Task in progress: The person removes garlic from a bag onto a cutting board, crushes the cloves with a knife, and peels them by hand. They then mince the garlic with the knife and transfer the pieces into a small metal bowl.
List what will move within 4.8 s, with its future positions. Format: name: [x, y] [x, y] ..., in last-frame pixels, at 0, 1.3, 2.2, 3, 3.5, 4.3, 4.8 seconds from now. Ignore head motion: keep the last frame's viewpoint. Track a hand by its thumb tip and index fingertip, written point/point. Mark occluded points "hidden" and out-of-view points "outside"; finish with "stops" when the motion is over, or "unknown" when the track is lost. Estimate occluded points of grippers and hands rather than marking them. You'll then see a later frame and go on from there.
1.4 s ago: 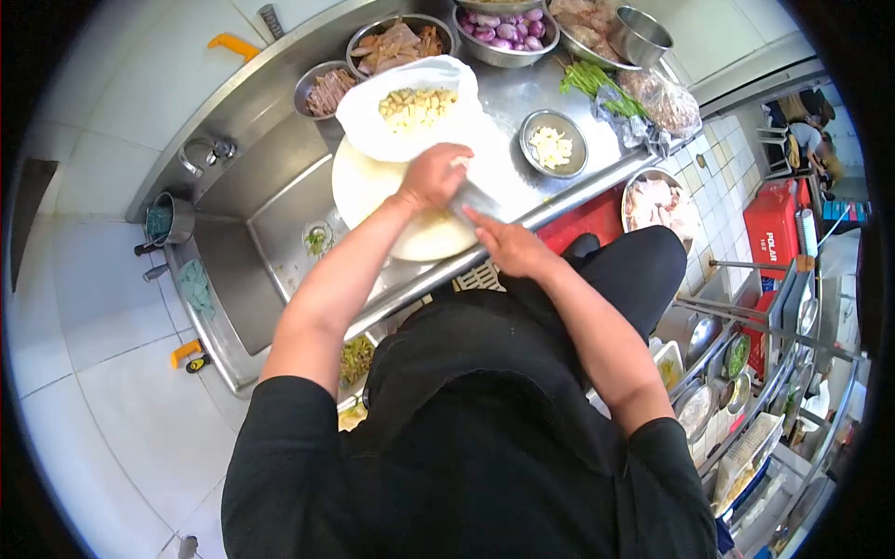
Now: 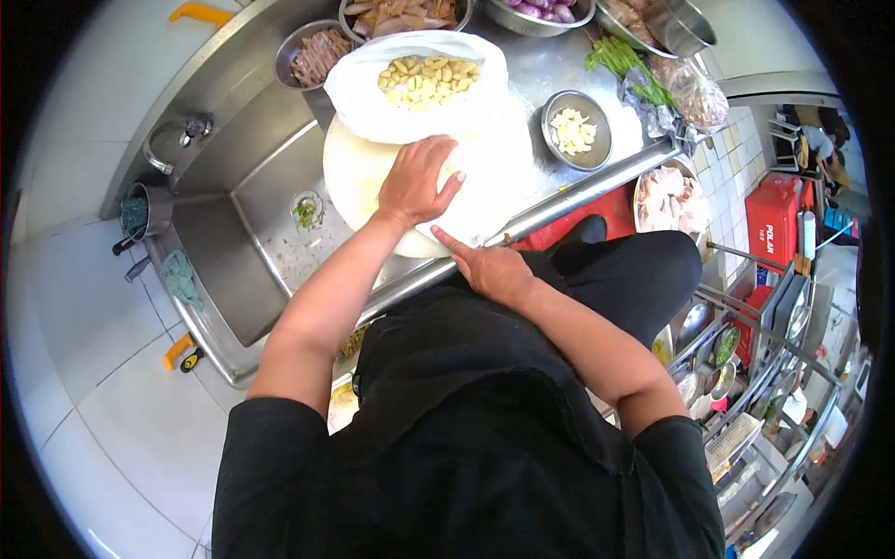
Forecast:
cleaver with wooden handle: [454, 224] [424, 220] [428, 228] [503, 198] [503, 210] [600, 192] [687, 161]
handful of garlic cloves: [444, 249] [444, 249] [444, 249] [444, 249] [452, 231] [657, 168] hidden
left hand: [461, 174]/[454, 143] [361, 202]/[354, 185] [450, 168]/[452, 147] [401, 198]/[401, 181] [458, 212]/[451, 167] [604, 130]/[603, 121] [597, 87]/[595, 86]
right hand: [455, 262]/[437, 226] [463, 268]/[444, 236] [448, 257]/[434, 218] [517, 262]/[517, 217] [519, 254]/[509, 233] [599, 228]/[592, 200] [682, 196]/[676, 178]

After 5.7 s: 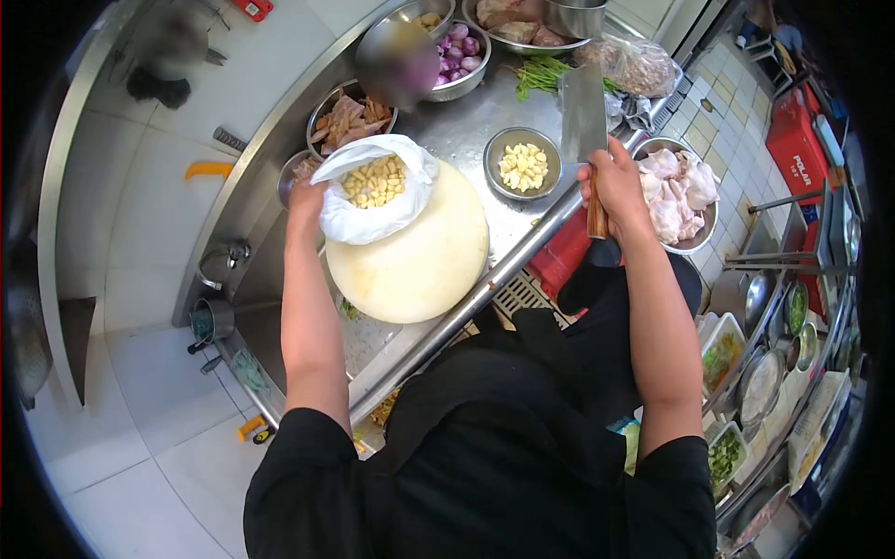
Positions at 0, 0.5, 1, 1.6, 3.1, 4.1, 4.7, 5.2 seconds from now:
cleaver with wooden handle: [585, 117] [576, 116] [578, 118] [577, 118] [470, 228] [474, 267] [470, 259] [448, 230]
handful of garlic cloves: hidden hidden hidden hidden [401, 267] [361, 262] stops
left hand: [329, 180]/[325, 173] [339, 167]/[338, 169] [393, 185]/[381, 162] [384, 171]/[380, 167] [396, 275]/[395, 253] [478, 227]/[468, 192] [488, 234]/[474, 184] [388, 216]/[393, 204]
right hand: [592, 153]/[585, 138] [586, 146]/[580, 135] [588, 152]/[582, 137] [587, 152]/[580, 139] [497, 278]/[500, 248] [480, 302]/[465, 272] [477, 293]/[465, 266] [477, 273]/[470, 242]

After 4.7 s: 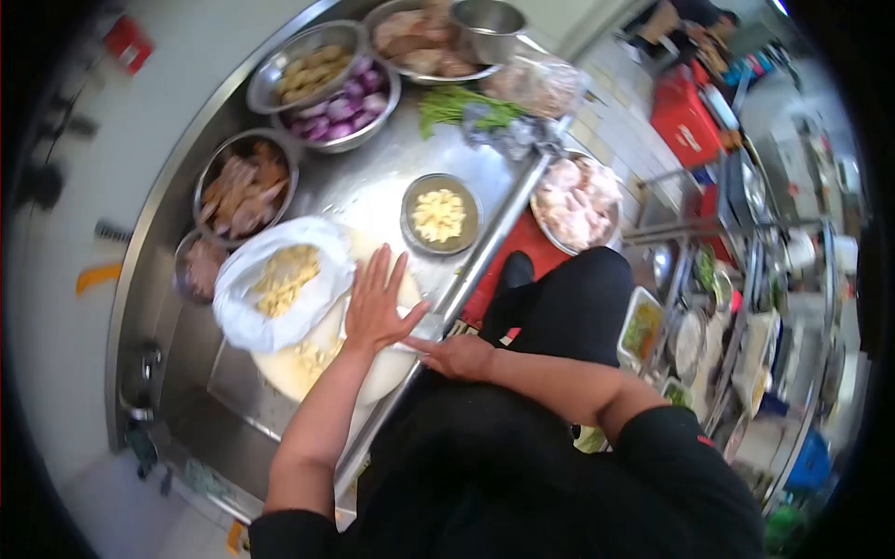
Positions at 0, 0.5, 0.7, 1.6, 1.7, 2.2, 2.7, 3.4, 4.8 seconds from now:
cleaver with wooden handle: [408, 328] [390, 315] [397, 317] [393, 349] [392, 345] [382, 344] [392, 332] [384, 327] [378, 362]
handful of garlic cloves: [316, 355] [316, 355] [316, 355] [316, 355] [316, 355] [316, 355] [353, 357] [356, 380] [356, 380]
left hand: [427, 304]/[400, 253] [327, 319]/[326, 301] [321, 359]/[316, 347] [383, 316]/[364, 288] [384, 311]/[364, 281] [346, 316]/[345, 300] [340, 354]/[340, 342] [370, 290]/[362, 263] [375, 324]/[360, 302]
right hand: [425, 362]/[405, 336] [431, 352]/[414, 321] [432, 355]/[415, 325] [417, 378]/[390, 354] [414, 372]/[387, 348] [410, 373]/[389, 342] [431, 369]/[410, 339] [409, 358]/[383, 332] [407, 383]/[384, 357]

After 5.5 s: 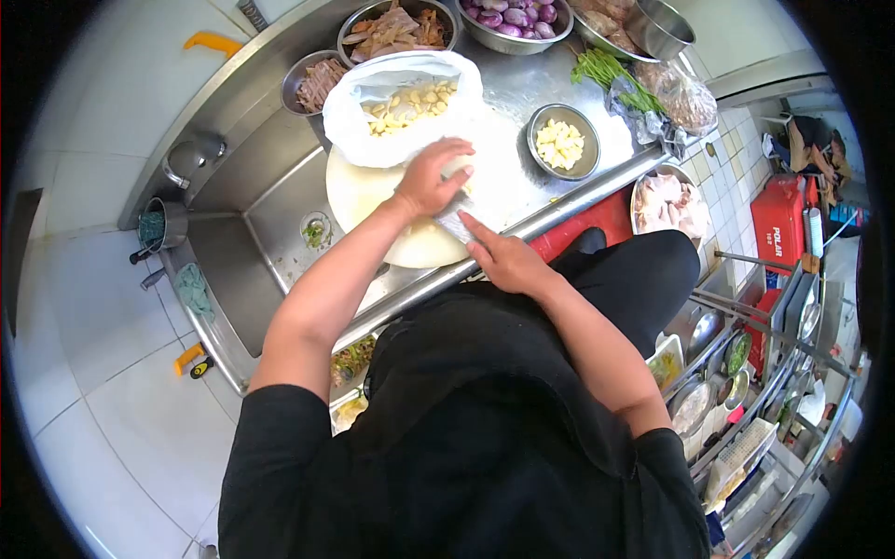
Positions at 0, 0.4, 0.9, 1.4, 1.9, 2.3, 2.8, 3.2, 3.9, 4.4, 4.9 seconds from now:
cleaver with wooden handle: [453, 212] [478, 192] [459, 215] [471, 217] [459, 196] [435, 217] [429, 242] [440, 239] [435, 240] [445, 233] [446, 203]
left hand: [468, 172]/[468, 149] [412, 186]/[420, 173] [451, 164]/[456, 151] [479, 178]/[481, 150] [427, 170]/[431, 153] [381, 232]/[378, 207] [439, 198]/[441, 168] [443, 193]/[447, 160] [445, 196]/[444, 168] [446, 195]/[446, 163] [406, 165]/[409, 148]
right hand: [472, 245]/[464, 206] [496, 244]/[495, 211] [478, 259]/[471, 217] [478, 250]/[467, 213] [486, 244]/[477, 206] [463, 266]/[453, 227] [452, 275]/[438, 241] [462, 280]/[444, 242] [465, 281]/[446, 243] [470, 275]/[445, 239] [477, 258]/[461, 219]

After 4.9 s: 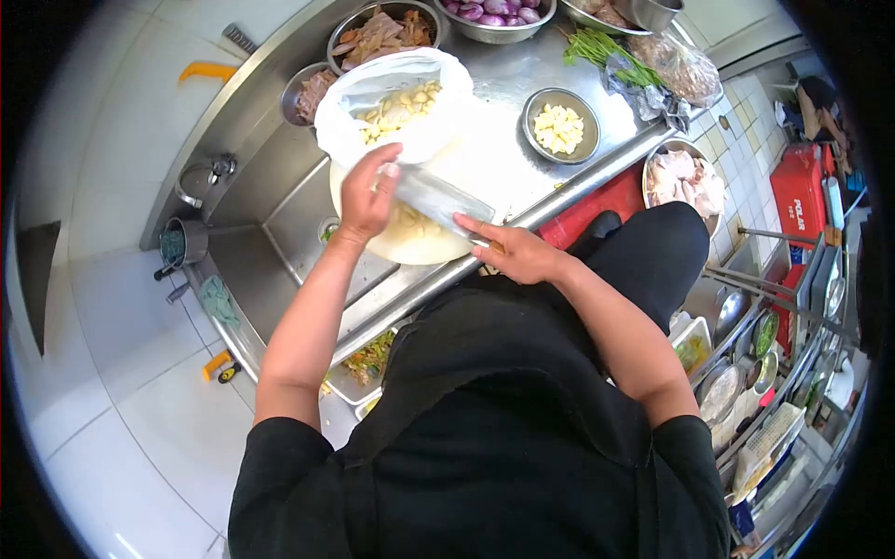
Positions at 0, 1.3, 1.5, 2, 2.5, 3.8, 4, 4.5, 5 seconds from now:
cleaver with wooden handle: [439, 200] [440, 196] [463, 189] [468, 201] [442, 222] [449, 221] [483, 196] [471, 219] [540, 191]
handful of garlic cloves: [414, 218] [414, 218] [414, 218] [414, 218] [414, 218] [414, 218] [423, 223] [437, 218] [528, 154]
left hand: [394, 167]/[397, 150] [395, 236]/[389, 219] [411, 229]/[410, 217] [415, 224]/[410, 224] [366, 220]/[358, 202] [396, 220]/[396, 208] [422, 214]/[410, 186] [461, 203]/[431, 177] [525, 141]/[519, 131]
right hand: [475, 251]/[456, 213] [477, 259]/[469, 217] [490, 254]/[488, 213] [501, 259]/[495, 220] [487, 274]/[471, 237] [504, 272]/[488, 232] [517, 253]/[508, 220] [487, 258]/[483, 250] [539, 227]/[533, 218]

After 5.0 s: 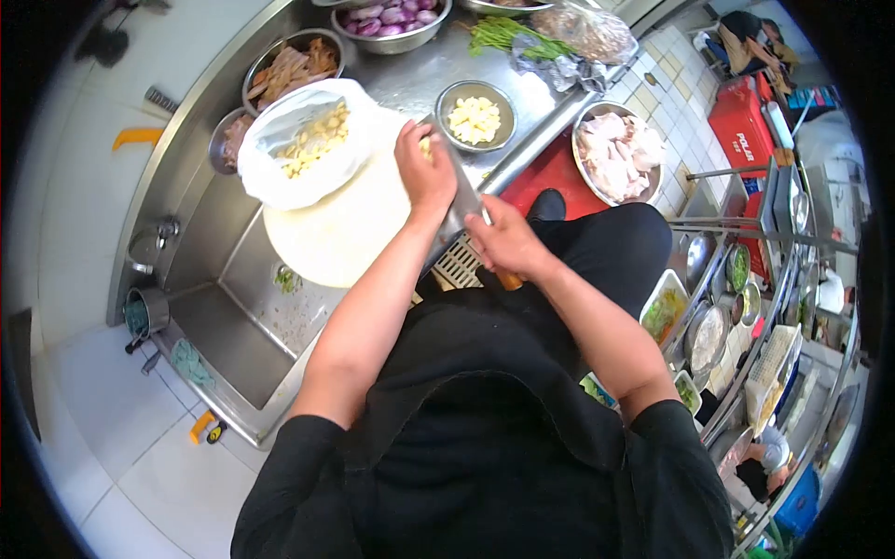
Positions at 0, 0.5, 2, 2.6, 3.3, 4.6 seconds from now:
cleaver with wooden handle: [459, 182] [572, 91] [576, 78] [559, 80] [545, 84] [518, 88]
left hand: [435, 137]/[428, 129] [455, 81]/[455, 80] [475, 117]/[472, 115] [479, 97]/[476, 94] [349, 126]/[345, 119] [278, 157]/[273, 146]
right hand: [465, 217]/[460, 210] [576, 122]/[574, 128] [578, 108]/[574, 113] [567, 115]/[564, 120] [559, 119]/[559, 127] [530, 114]/[530, 123]

